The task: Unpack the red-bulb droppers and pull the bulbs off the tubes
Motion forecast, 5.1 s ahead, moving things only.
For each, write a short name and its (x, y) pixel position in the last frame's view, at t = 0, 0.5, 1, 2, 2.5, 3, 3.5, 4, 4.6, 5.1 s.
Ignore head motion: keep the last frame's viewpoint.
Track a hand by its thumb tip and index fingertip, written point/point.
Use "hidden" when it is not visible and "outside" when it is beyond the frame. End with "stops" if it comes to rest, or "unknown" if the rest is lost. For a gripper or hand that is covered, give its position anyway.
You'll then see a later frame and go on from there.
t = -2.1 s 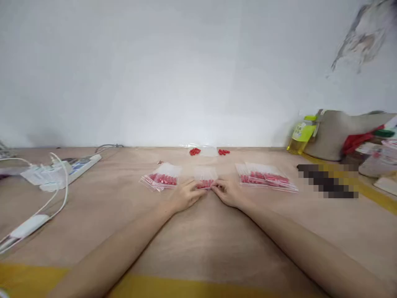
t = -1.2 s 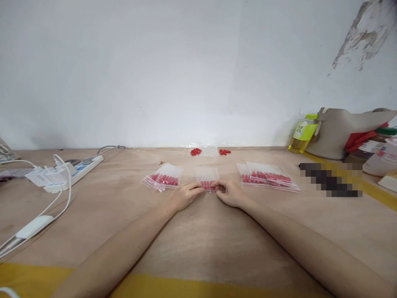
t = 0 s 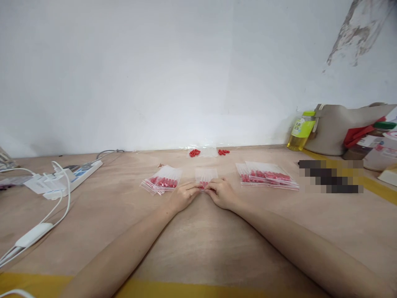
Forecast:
clear zip bag: (206, 180) (205, 181) (200, 185) (205, 187) (205, 188) (205, 189) (204, 188) (206, 188) stops
bunch of red-bulb droppers: hidden hidden hidden hidden hidden hidden (210, 188) (220, 185) (227, 179) (245, 167)
left hand: (200, 192)/(202, 192) (200, 191)/(202, 192) (210, 202)/(212, 204) (200, 192)/(199, 183) (201, 194)/(203, 183) (201, 193)/(203, 183) (200, 192)/(201, 184) (200, 192)/(201, 184) (200, 192)/(201, 181) (199, 192)/(200, 180)
right hand: (207, 190)/(206, 193) (207, 184)/(207, 185) (215, 182)/(212, 184) (215, 193)/(212, 180) (216, 194)/(214, 187) (213, 197)/(213, 186) (211, 195)/(214, 185) (221, 192)/(222, 182) (230, 182)/(230, 177) (246, 166)/(240, 164)

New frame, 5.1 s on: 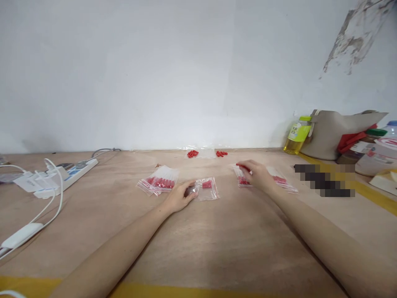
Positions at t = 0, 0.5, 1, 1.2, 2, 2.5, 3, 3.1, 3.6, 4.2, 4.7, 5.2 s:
clear zip bag: (204, 189) (204, 189) (201, 191) (200, 190) (202, 191) (201, 188) (202, 187) (202, 187) (198, 191) (193, 185) stops
bunch of red-bulb droppers: (243, 170) (232, 177) (231, 182) (232, 183) hidden hidden (228, 182) stops
bunch of red-bulb droppers: (205, 185) (205, 186) (205, 186) (205, 185) (206, 186) (208, 184) (217, 177) (226, 175) (234, 175) hidden hidden hidden
left hand: (196, 193)/(198, 181) (196, 192)/(199, 187) (189, 197)/(193, 190) (189, 197)/(193, 190) (193, 192)/(195, 191) (193, 191)/(196, 190) (191, 193)/(196, 188) (191, 195)/(196, 187) (187, 197)/(192, 193) (176, 181)/(176, 177) (164, 187)/(163, 177) (164, 176)/(162, 170)
right hand: (243, 169)/(237, 166) (233, 184)/(227, 182) (236, 178)/(235, 180) (236, 179)/(235, 179) (219, 184)/(219, 186) (208, 190)/(211, 186) (221, 177)/(217, 174) (230, 173)/(227, 170) (235, 176)/(229, 174) (227, 187)/(227, 185) (228, 187)/(227, 184) (215, 190)/(215, 180)

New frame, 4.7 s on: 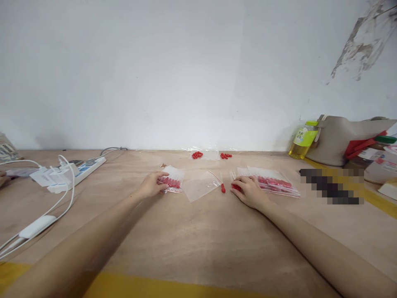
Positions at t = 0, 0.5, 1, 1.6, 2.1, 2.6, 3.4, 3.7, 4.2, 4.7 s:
clear zip bag: (172, 179) (168, 177) (189, 199) (185, 175) (190, 179) (194, 183) (194, 185) (195, 185) (195, 186) (198, 188)
left hand: (171, 187)/(169, 177) (171, 176)/(168, 169) (183, 194)/(186, 185) (185, 181)/(182, 169) (190, 193)/(186, 177) (190, 193)/(194, 191) (194, 196)/(192, 196) (195, 192)/(193, 196) (190, 187)/(191, 190) (188, 192)/(192, 186)
right hand: (233, 189)/(232, 186) (220, 191)/(220, 181) (207, 191)/(207, 183) (198, 210)/(197, 200) (202, 192)/(204, 185) (201, 191)/(200, 193) (199, 194)/(199, 195) (200, 194)/(197, 197) (198, 198)/(197, 201) (209, 188)/(206, 189)

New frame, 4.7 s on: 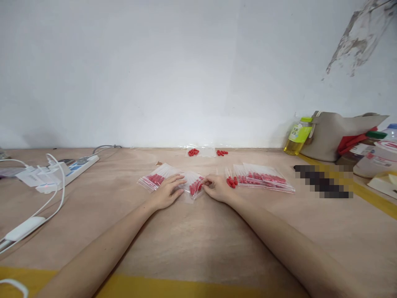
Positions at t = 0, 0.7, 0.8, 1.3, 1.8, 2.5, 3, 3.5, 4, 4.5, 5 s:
bunch of red-bulb droppers: hidden hidden (196, 186) (201, 187) (201, 187) (206, 187) (240, 179) (224, 175) (223, 178) hidden hidden
left hand: (183, 189)/(187, 184) (186, 192)/(189, 192) (186, 193)/(190, 192) (186, 192)/(189, 192) (186, 193)/(190, 192) (186, 194)/(191, 195) (186, 194)/(191, 194) (185, 194)/(191, 193) (185, 193)/(191, 193) (186, 195)/(191, 192) (185, 196)/(191, 195)
right hand: (204, 186)/(201, 186) (195, 191)/(198, 184) (195, 192)/(197, 185) (211, 188)/(207, 187) (197, 195)/(202, 190) (207, 193)/(204, 189) (242, 181)/(240, 178) (224, 177)/(221, 179) (223, 175)/(223, 177) (214, 186)/(214, 188) (195, 195)/(200, 190)

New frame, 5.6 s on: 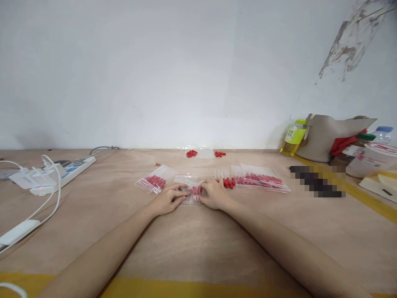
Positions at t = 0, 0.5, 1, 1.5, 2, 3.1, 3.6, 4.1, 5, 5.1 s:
clear zip bag: hidden hidden hidden (185, 194) (185, 194) (185, 194) (178, 191) (166, 185) stops
clear zip bag: (190, 191) (190, 192) (190, 191) (192, 187) (191, 187) (187, 185) (184, 183) (168, 179) stops
clear zip bag: (159, 177) (159, 177) (159, 177) (159, 177) (159, 177) (161, 176) (152, 177) (146, 165) (197, 183) (197, 183)
bunch of red-bulb droppers: (195, 192) (197, 192) (201, 190) (238, 163) (230, 177) (231, 178) (231, 178) (231, 178) hidden hidden
left hand: (184, 197)/(192, 194) (184, 197)/(192, 194) (183, 197)/(190, 195) (183, 195)/(189, 191) (184, 195)/(189, 192) (160, 178)/(153, 172) (152, 178)/(143, 180) (148, 171)/(145, 169) (200, 200)/(202, 193) (199, 195)/(204, 194)
right hand: (195, 196)/(199, 192) (199, 196)/(202, 195) (200, 193)/(198, 190) (237, 165)/(233, 160) (232, 180)/(226, 174) (202, 184)/(201, 186) (188, 202)/(184, 195) (173, 187)/(175, 176) (211, 190)/(207, 192) (210, 190)/(206, 192)

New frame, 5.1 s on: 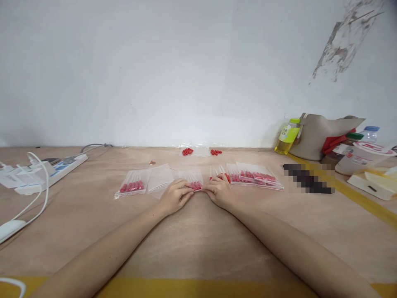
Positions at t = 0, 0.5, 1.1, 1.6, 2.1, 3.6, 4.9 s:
clear zip bag: (192, 181) (191, 181) (192, 181) (193, 183) (201, 192) (185, 197) (187, 199)
bunch of red-bulb droppers: hidden hidden hidden hidden (205, 195) (218, 173) (205, 178)
left hand: (194, 194)/(198, 192) (193, 193)/(191, 193) (195, 191)/(195, 194) (191, 186)/(192, 189) (195, 199)/(198, 180) (179, 205)/(177, 197) (183, 199)/(185, 194)
right hand: (204, 188)/(201, 191) (202, 192)/(198, 193) (199, 190)/(198, 191) (198, 194)/(197, 196) (217, 196)/(218, 199) (222, 171)/(222, 169) (203, 190)/(202, 190)

